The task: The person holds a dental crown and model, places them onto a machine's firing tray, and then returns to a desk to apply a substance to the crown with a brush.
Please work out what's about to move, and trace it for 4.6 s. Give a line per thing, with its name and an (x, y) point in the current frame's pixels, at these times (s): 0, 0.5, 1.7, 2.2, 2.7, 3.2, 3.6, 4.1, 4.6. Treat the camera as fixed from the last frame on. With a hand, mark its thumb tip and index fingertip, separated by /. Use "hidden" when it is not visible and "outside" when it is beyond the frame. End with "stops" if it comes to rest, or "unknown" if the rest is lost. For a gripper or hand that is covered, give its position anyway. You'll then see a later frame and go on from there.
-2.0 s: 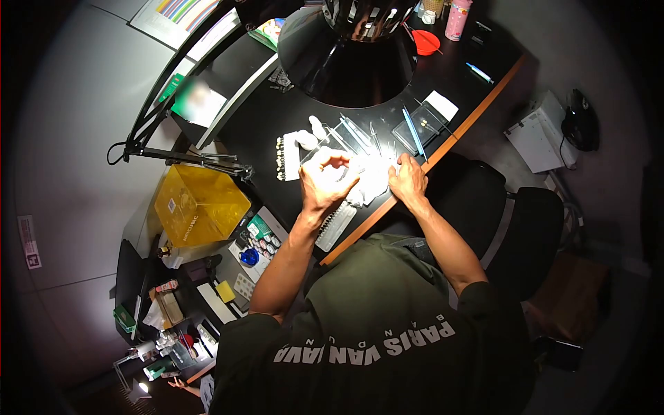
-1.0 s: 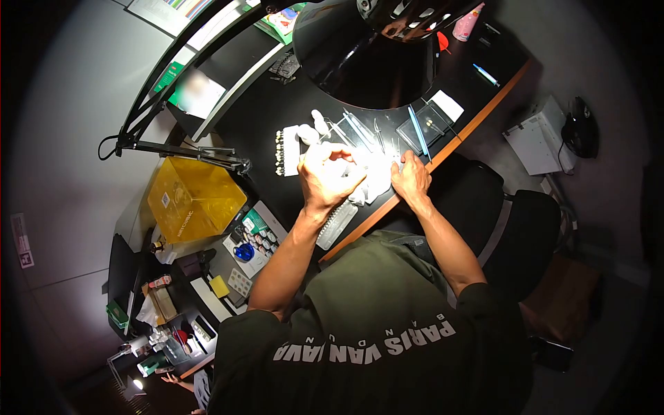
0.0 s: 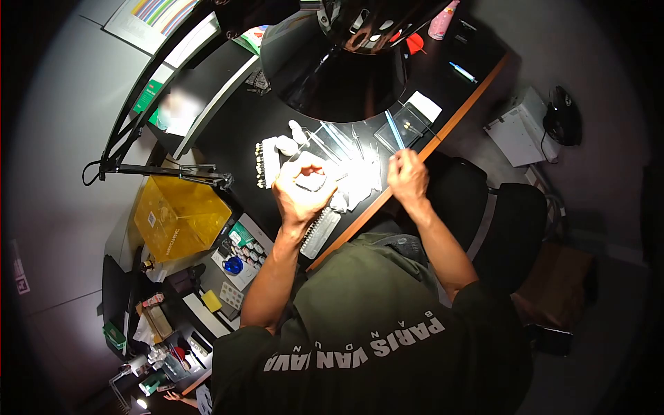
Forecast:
right hand: (394, 159)/(398, 157) (416, 115)/(417, 113) (369, 188)/(372, 175) (354, 185)/(363, 181) (350, 185)/(356, 181) stops

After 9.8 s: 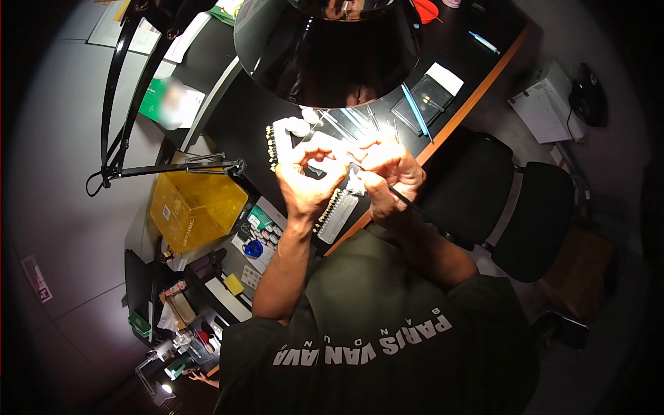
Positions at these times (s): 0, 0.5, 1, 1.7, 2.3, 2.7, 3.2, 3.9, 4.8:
thin black brush: (395, 193) (388, 193) (383, 192) (383, 190) (389, 194) (383, 197) (382, 196) (382, 196) (375, 196)
right hand: (363, 176)/(370, 168) (356, 173)/(363, 171) (351, 170)/(359, 169) (350, 170)/(358, 170) (357, 175)/(363, 171) (355, 173)/(361, 172) (351, 173)/(360, 171) (353, 172)/(360, 171) (349, 174)/(352, 170)

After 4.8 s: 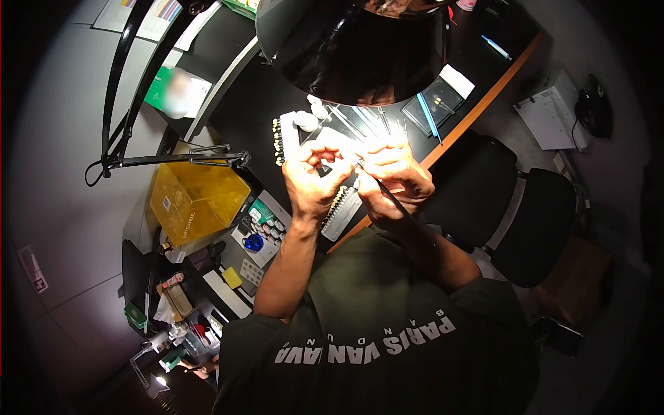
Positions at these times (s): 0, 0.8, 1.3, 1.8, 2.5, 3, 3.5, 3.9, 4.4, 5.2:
dental crown on small white model: (351, 155) (349, 154) (349, 154) (349, 154) (350, 153) (351, 153) (345, 157) (349, 153) (368, 158) (379, 110)
thin black brush: (391, 197) (390, 196) (389, 197) (389, 197) (389, 196) (402, 189) (405, 175) (418, 170) (438, 167) (448, 92)
left hand: (352, 162)/(338, 148) (351, 165)/(337, 145) (351, 164)/(336, 147) (352, 162)/(336, 147) (351, 160)/(336, 148) (351, 161)/(337, 150) (348, 161)/(331, 154) (356, 161)/(337, 148) (374, 165)/(357, 151) (387, 101)/(377, 98)
right hand: (365, 173)/(369, 169) (360, 172)/(366, 167) (360, 172)/(366, 167) (360, 172)/(366, 167) (362, 167)/(367, 166) (373, 175)/(380, 169) (378, 168)/(381, 161) (386, 162)/(386, 153) (405, 162)/(404, 154) (415, 86)/(415, 87)

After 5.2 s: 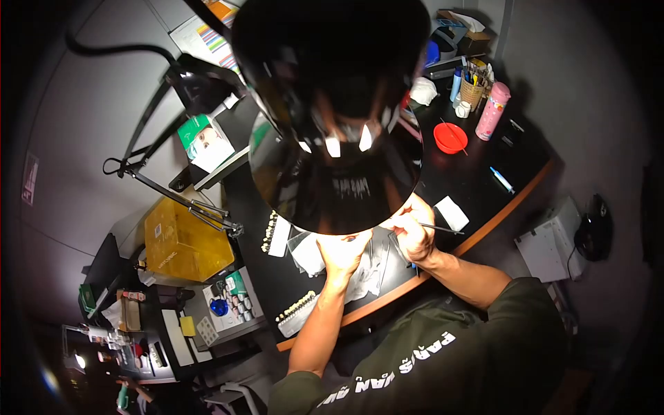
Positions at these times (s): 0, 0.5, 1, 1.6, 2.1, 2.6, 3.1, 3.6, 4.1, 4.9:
dental crown on small white model: (359, 232) (374, 210) (376, 219) stops
thin black brush: (427, 226) (425, 220) (414, 243) (412, 245) (412, 244) (413, 244) (413, 245) (412, 247) (412, 247) (423, 241)
left hand: (370, 225)/(362, 220) (377, 218)/(368, 211) (383, 225)/(372, 219) (382, 229)/(371, 220) (383, 229)/(372, 221) (385, 229)/(373, 221) (382, 229)/(372, 219) (382, 228)/(372, 218) (382, 229)/(371, 219) (387, 229)/(373, 223)
right hand: (398, 216)/(396, 217) (403, 209)/(402, 205) (396, 232)/(401, 230) (392, 233)/(396, 232) (393, 233)/(397, 231) (395, 234)/(400, 232) (393, 234)/(396, 232) (391, 236)/(395, 235) (391, 236)/(394, 234) (405, 235)/(405, 231)

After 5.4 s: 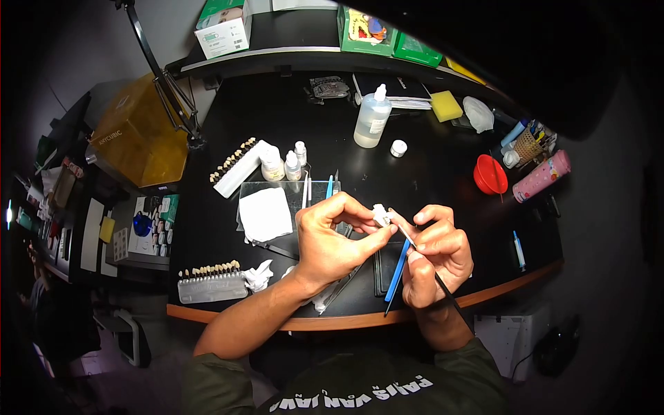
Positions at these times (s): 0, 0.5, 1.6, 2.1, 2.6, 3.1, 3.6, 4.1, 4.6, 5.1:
thin black brush: (436, 278) (432, 277) (428, 275) (424, 272) stops
right hand: (415, 255)/(422, 249) (410, 249)/(418, 247) (409, 251)/(417, 249) (402, 242)/(411, 244) (401, 239)/(408, 241) (402, 239)/(408, 242) (403, 238)/(410, 241) (402, 241)/(411, 241) (398, 242)/(406, 242) (397, 242)/(404, 242)

